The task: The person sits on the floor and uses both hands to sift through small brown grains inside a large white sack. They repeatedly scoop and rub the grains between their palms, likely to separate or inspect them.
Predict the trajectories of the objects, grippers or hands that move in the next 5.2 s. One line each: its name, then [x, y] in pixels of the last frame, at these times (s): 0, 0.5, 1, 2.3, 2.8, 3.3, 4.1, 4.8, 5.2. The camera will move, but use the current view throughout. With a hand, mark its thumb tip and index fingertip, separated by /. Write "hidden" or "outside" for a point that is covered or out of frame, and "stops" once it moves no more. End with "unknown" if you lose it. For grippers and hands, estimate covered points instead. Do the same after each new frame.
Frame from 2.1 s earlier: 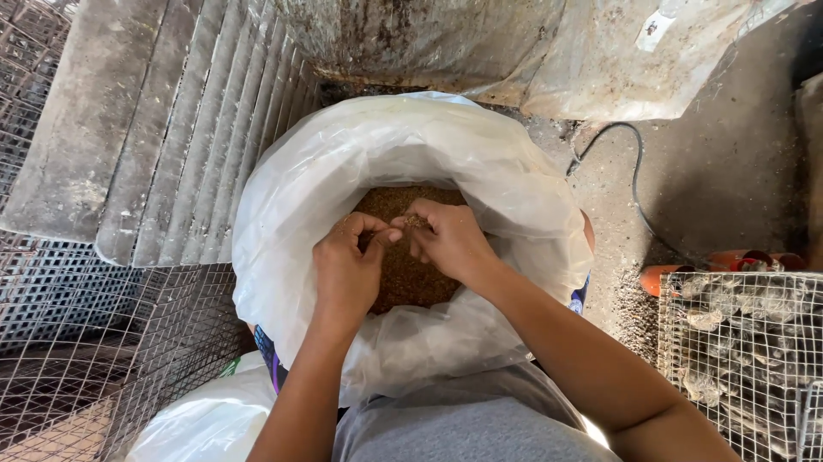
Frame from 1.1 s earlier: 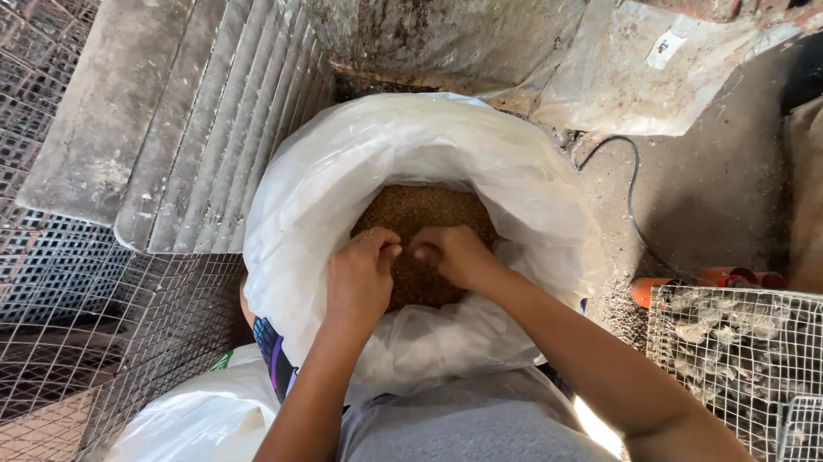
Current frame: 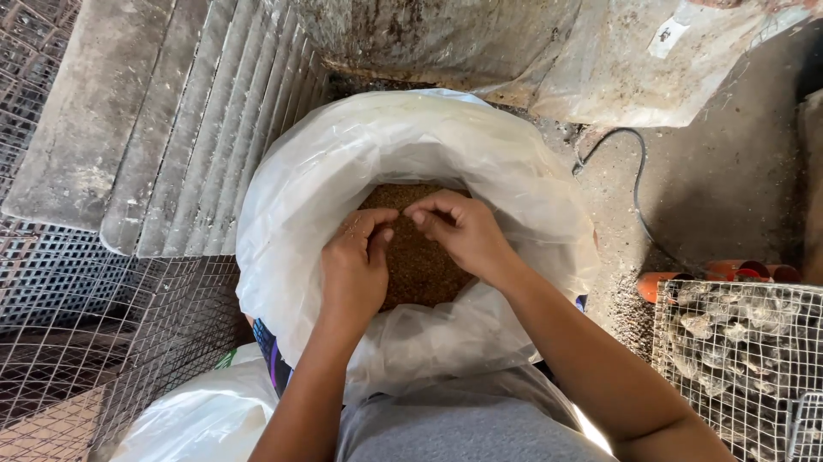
left hand: [385, 226]/[394, 214] [392, 229]/[389, 218] [378, 232]/[384, 207] [397, 236]/[390, 210] [396, 235]/[389, 243] [393, 231]/[387, 222] [392, 235]/[386, 246] [396, 232]/[390, 246] [374, 230]/[386, 224]
right hand: [416, 207]/[411, 211] [419, 207]/[412, 207] [414, 215]/[397, 207] [405, 225]/[391, 210] [403, 205]/[402, 215] [405, 211]/[396, 211] [414, 236]/[414, 240] [413, 207]/[426, 224] [428, 206]/[416, 210]

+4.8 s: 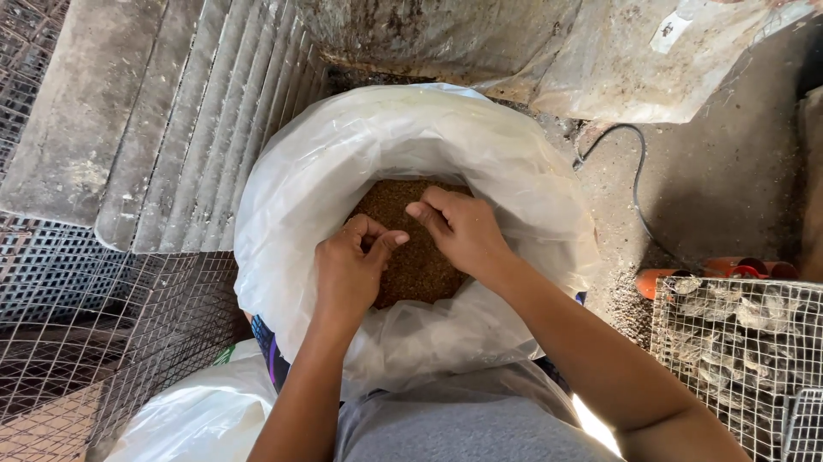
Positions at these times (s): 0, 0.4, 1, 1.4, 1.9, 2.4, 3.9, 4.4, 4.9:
left hand: [397, 229]/[391, 243] [374, 227]/[388, 220] [394, 225]/[373, 239] [386, 224]/[384, 230] [380, 233]/[384, 224] [383, 235]/[384, 233] [375, 239]/[378, 239] [359, 233]/[363, 231] [361, 225]/[362, 226]
right hand: [414, 204]/[427, 221] [430, 203]/[417, 206] [410, 206]/[403, 211] [406, 256]/[402, 260] [415, 208]/[421, 214] [429, 209]/[414, 202] [422, 224]/[423, 236] [412, 220]/[410, 219] [365, 235]/[357, 225]

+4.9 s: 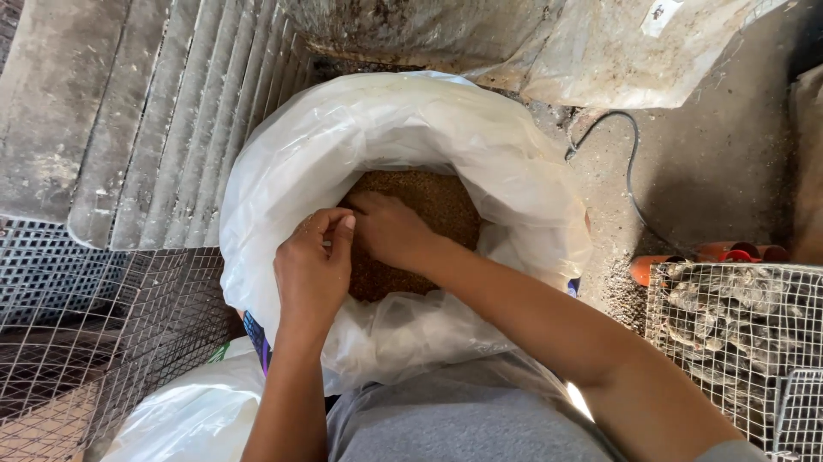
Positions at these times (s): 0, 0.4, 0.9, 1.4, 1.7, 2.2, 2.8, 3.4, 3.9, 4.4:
left hand: [347, 217]/[349, 217] [367, 223]/[365, 222] [376, 200]/[387, 202] [394, 224]/[397, 204] [379, 220]/[385, 224] [375, 218]/[386, 221] [384, 216]/[377, 227] [394, 238]/[408, 219] [392, 225]/[408, 225] [389, 217]/[406, 221]
right hand: [354, 227]/[345, 217] [384, 279]/[371, 254] [404, 201]/[391, 193] [410, 207]/[400, 200] [416, 206]/[403, 197] [421, 198]/[409, 193] [421, 193]/[408, 203] [414, 196]/[396, 205] [412, 210]/[401, 214] [416, 213]/[403, 207]

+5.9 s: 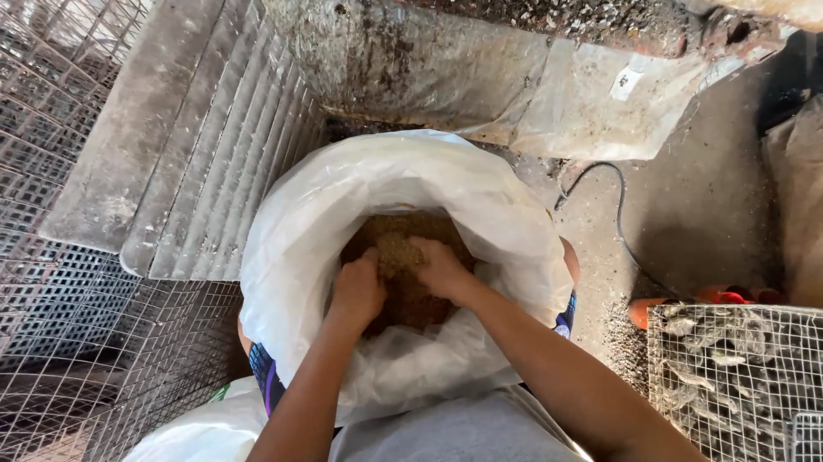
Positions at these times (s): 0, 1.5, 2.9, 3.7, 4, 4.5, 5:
left hand: [372, 277]/[373, 259] [387, 242]/[394, 252] [376, 246]/[390, 233] [376, 278]/[362, 260] [335, 270]/[330, 260] [332, 266]/[326, 243] [373, 314]/[379, 306]
right hand: [409, 265]/[410, 241] [414, 223]/[405, 244] [415, 242]/[394, 224] [410, 235]/[420, 263] [373, 263]/[380, 270] [366, 305]/[365, 298] [429, 271]/[410, 258]

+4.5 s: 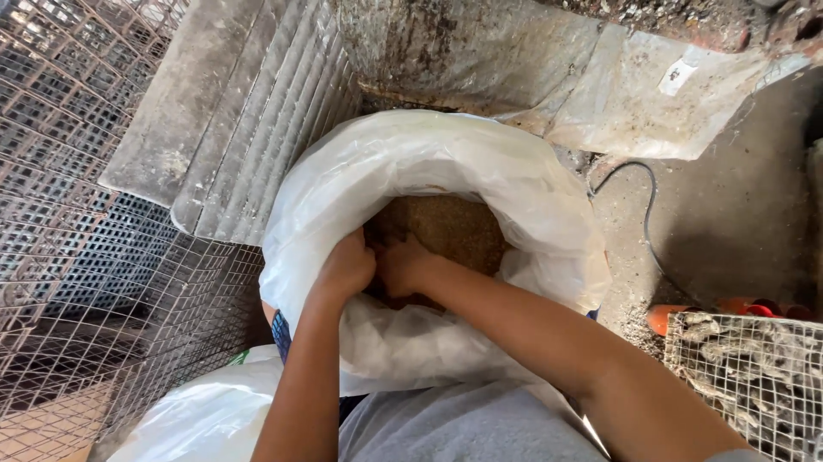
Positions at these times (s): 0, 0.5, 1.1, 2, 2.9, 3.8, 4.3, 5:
left hand: [365, 241]/[359, 219] [399, 293]/[405, 286] [395, 282]/[415, 253] [418, 249]/[410, 230] [429, 222]/[407, 209] [413, 238]/[413, 234] [414, 241]/[424, 224] [407, 185]/[412, 170]
right hand: [393, 284]/[391, 277] [461, 254]/[441, 241] [462, 278]/[446, 259] [439, 229]/[430, 223] [462, 195]/[446, 195] [450, 236]/[439, 226] [443, 232]/[433, 223] [471, 172]/[463, 169]

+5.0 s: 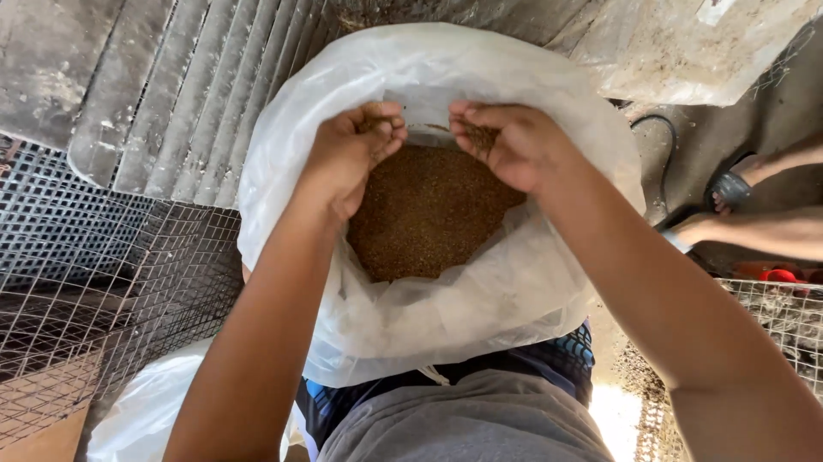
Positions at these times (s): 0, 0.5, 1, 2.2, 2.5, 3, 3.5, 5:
small brown grains: [422, 199] [429, 208] [432, 216] [444, 214] [442, 218] [435, 212] [432, 210] [443, 205]
left hand: [389, 128]/[396, 111] [418, 160]/[421, 177] [438, 275]/[484, 239] [412, 216]/[426, 197] [383, 212]/[391, 198] [383, 196]/[386, 173] [401, 238]/[412, 187] [431, 166]/[438, 156]
right hand: [468, 113]/[458, 110] [452, 125]/[444, 161] [531, 267]/[494, 217] [485, 270]/[491, 272] [470, 285]/[464, 279] [454, 243]/[456, 246] [462, 239]/[433, 196] [471, 158]/[457, 155]

